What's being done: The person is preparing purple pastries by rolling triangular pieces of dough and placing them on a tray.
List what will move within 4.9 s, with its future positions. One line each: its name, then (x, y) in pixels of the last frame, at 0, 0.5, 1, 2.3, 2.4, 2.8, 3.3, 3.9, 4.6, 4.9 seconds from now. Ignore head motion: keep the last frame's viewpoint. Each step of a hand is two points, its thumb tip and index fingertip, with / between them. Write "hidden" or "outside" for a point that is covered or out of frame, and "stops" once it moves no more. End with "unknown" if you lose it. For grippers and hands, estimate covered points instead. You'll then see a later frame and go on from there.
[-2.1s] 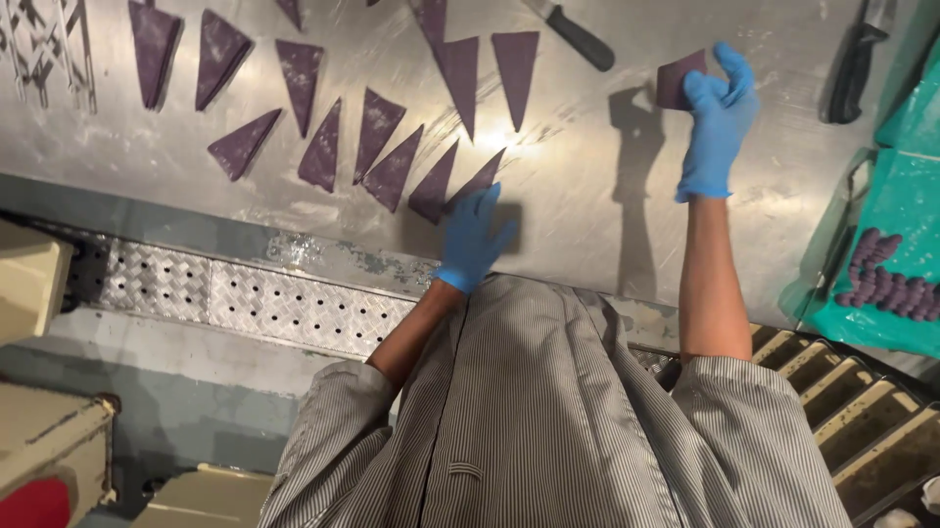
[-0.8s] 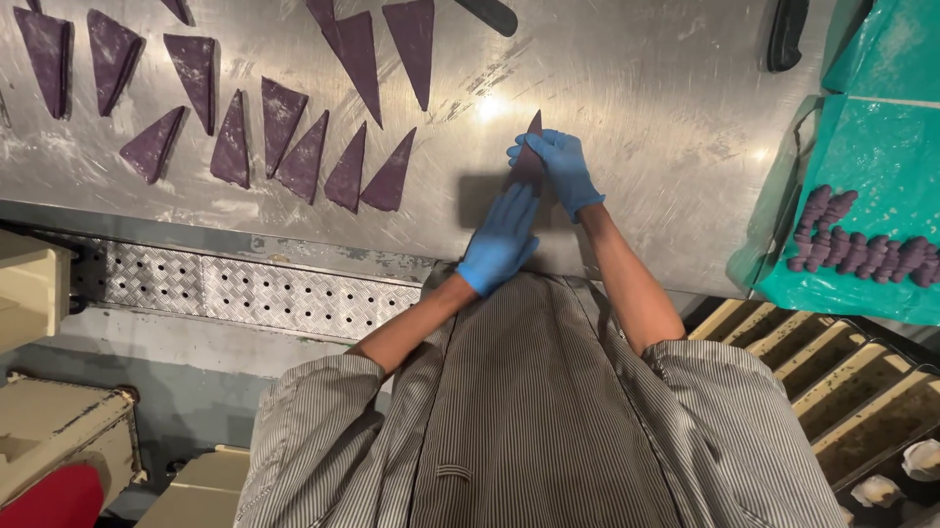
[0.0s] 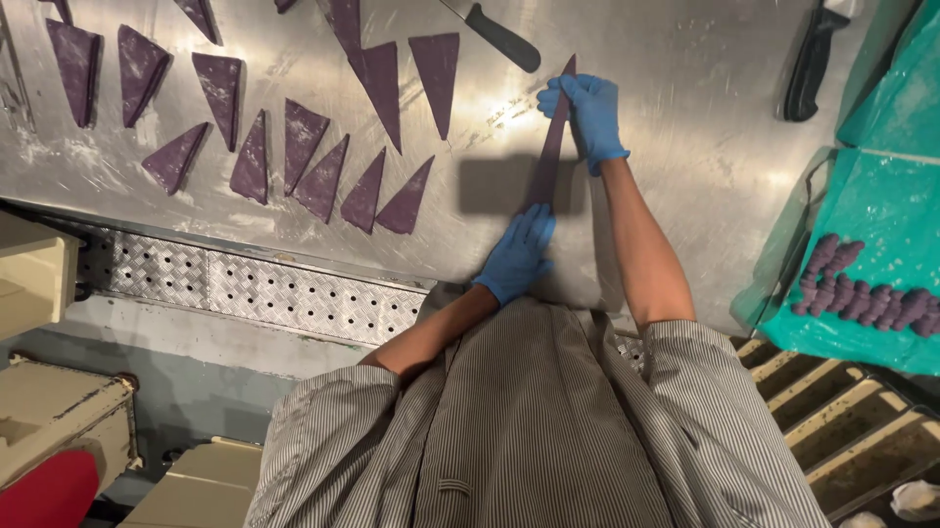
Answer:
left hand: (553, 266)/(549, 217) (555, 271)/(553, 223) (515, 231)/(518, 199) (521, 209)/(523, 192) (517, 222)/(524, 206) (533, 220)/(522, 206) (525, 215)/(527, 202) (525, 207)/(527, 196) (529, 194)/(532, 176) (530, 190)/(534, 172)
right hand: (564, 77)/(552, 84) (580, 3)/(567, 19) (557, 204)/(568, 175) (552, 220)/(553, 207) (544, 235)/(548, 217) (538, 220)/(546, 211) (542, 218)/(542, 208) (535, 212)/(538, 199) (541, 192)/(543, 175) (541, 191)/(543, 168)

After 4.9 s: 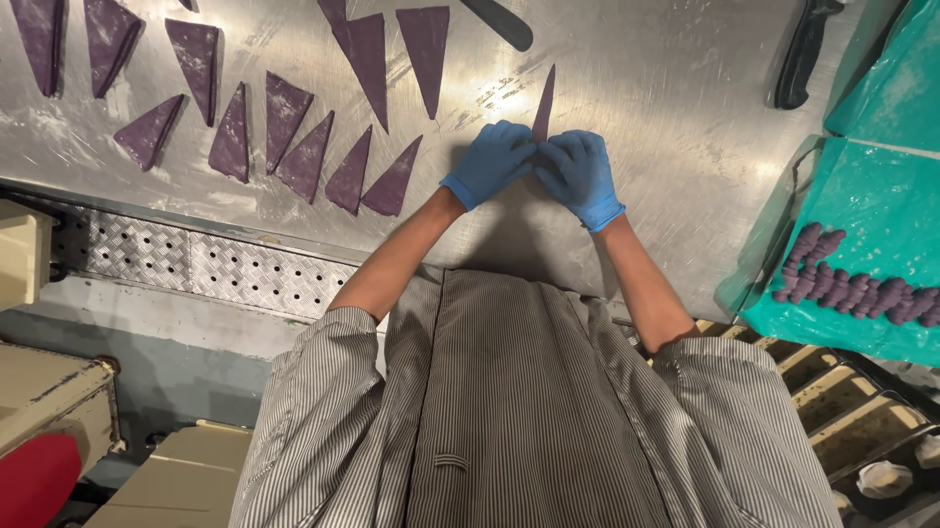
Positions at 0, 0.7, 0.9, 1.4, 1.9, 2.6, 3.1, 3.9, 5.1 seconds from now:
purple dough triangle: (540, 126) (558, 146) (579, 185) (629, 279) (693, 329) (718, 324) (748, 337) (925, 326) (819, 237)
left hand: (529, 168)/(533, 151) (538, 128)/(549, 113) (553, 161)/(564, 135) (574, 200)/(587, 162) (601, 220)/(620, 196) (604, 227)/(619, 183) (614, 226)/(627, 183) (698, 224)/(715, 222) (436, 147)/(435, 132)
right hand: (541, 170)/(543, 145) (555, 149)/(558, 98) (568, 173)/(568, 110) (605, 211)/(611, 140) (627, 226)/(636, 157) (639, 230)/(651, 159) (657, 229)/(669, 159) (730, 246)/(732, 207) (786, 224)/(796, 227)

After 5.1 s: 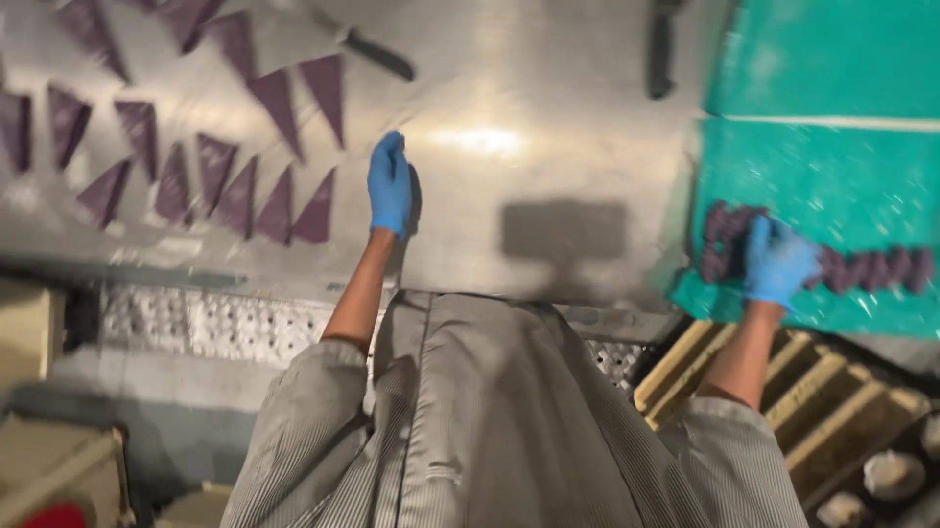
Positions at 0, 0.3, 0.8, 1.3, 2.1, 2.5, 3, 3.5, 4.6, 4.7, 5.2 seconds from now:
purple dough triangle: (754, 223) (795, 237) stops
purple dough triangle: (314, 214) (314, 214) (356, 181) (457, 217) (472, 170) (471, 147) (477, 106) (484, 136) (442, 155) (441, 156) (454, 152)
left hand: (396, 152)/(396, 139) (326, 159)/(327, 148) (402, 191)/(393, 182) (488, 236)/(494, 205) (515, 242)/(509, 198) (521, 237)/(512, 190) (528, 249)/(518, 197) (498, 234)/(500, 214) (483, 184)/(481, 158) (478, 184)/(479, 154) (486, 202)/(476, 192)
right hand: (756, 218)/(770, 222) (733, 222)/(737, 228) (565, 200)/(577, 182) (518, 192)/(494, 194) (498, 154)/(492, 153) (504, 108)/(497, 112) (525, 4)/(516, 18) (519, 108)/(520, 88) (493, 179)/(501, 170) (498, 179)/(501, 172) (494, 204)/(501, 193)

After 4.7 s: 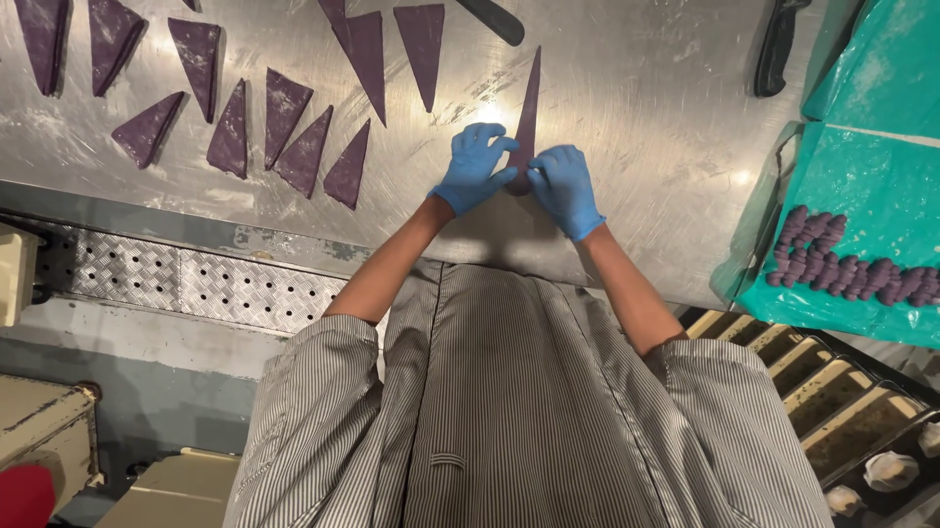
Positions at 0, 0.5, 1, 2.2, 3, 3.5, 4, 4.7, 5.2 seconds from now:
purple dough triangle: (524, 141) (526, 140) (524, 135) (526, 129) (531, 115) (557, 122) (594, 165) (632, 198) (655, 210)
left hand: (512, 176)/(515, 147) (514, 195)/(505, 185) (514, 178)/(514, 164) (513, 172)/(514, 160) (522, 165)/(525, 148) (546, 135)/(546, 111) (568, 172)/(589, 154) (595, 207)/(614, 179) (612, 213)/(632, 175)
right hand: (531, 172)/(534, 165) (523, 197)/(530, 186) (525, 195)/(529, 176) (526, 176)/(527, 158) (529, 167)/(532, 141) (545, 147)/(567, 94) (573, 179)/(578, 118) (628, 211)/(641, 138) (644, 210)/(661, 142)

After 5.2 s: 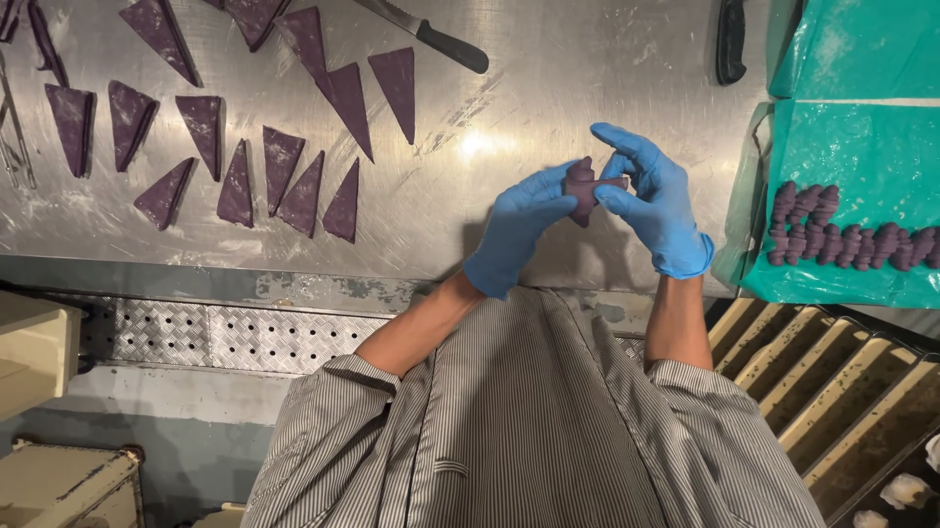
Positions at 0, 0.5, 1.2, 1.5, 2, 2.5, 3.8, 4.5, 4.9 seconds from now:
purple dough triangle: (582, 191) (608, 184) (656, 176) (668, 171) (694, 177) (839, 206) (849, 195) stops
left hand: (564, 204)/(580, 166) (591, 203)/(602, 171) (632, 196)/(645, 173) (635, 196)/(642, 158) (644, 175)/(632, 149) (582, 190)/(590, 199) (399, 62)/(414, 16) (407, 81)/(419, 46) (413, 92)/(414, 62)
right hand: (596, 197)/(601, 131) (617, 200)/(623, 134) (664, 191)/(673, 126) (661, 192)/(673, 128) (690, 187)/(670, 175) (816, 211)/(825, 219) (701, 226)/(702, 229) (495, 188)/(490, 182) (431, 69)/(430, 41)

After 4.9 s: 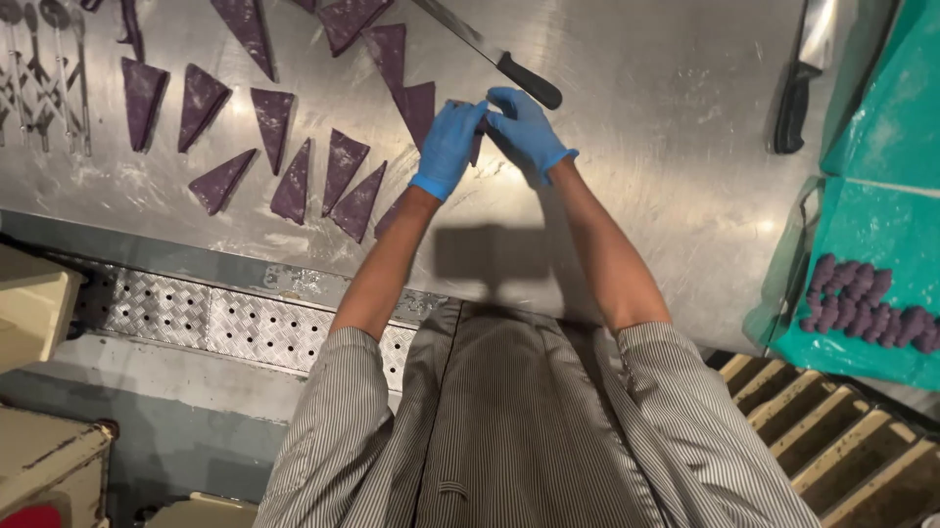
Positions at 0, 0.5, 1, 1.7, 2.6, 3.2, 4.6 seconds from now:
purple dough triangle: (474, 129) (469, 104) (491, 185) (576, 208) (559, 198) (567, 171) (566, 190)
left hand: (476, 129)/(485, 103) (478, 156)/(495, 128) (510, 221)/(521, 182) (551, 226)/(557, 212) (556, 275)/(559, 228) (561, 279)/(561, 231) (533, 225)/(527, 222)
right hand: (495, 107)/(497, 80) (480, 93)/(480, 90) (513, 213)/(499, 208) (576, 193)/(556, 177) (556, 180)/(542, 180) (578, 94)/(561, 103) (566, 240)/(566, 230)

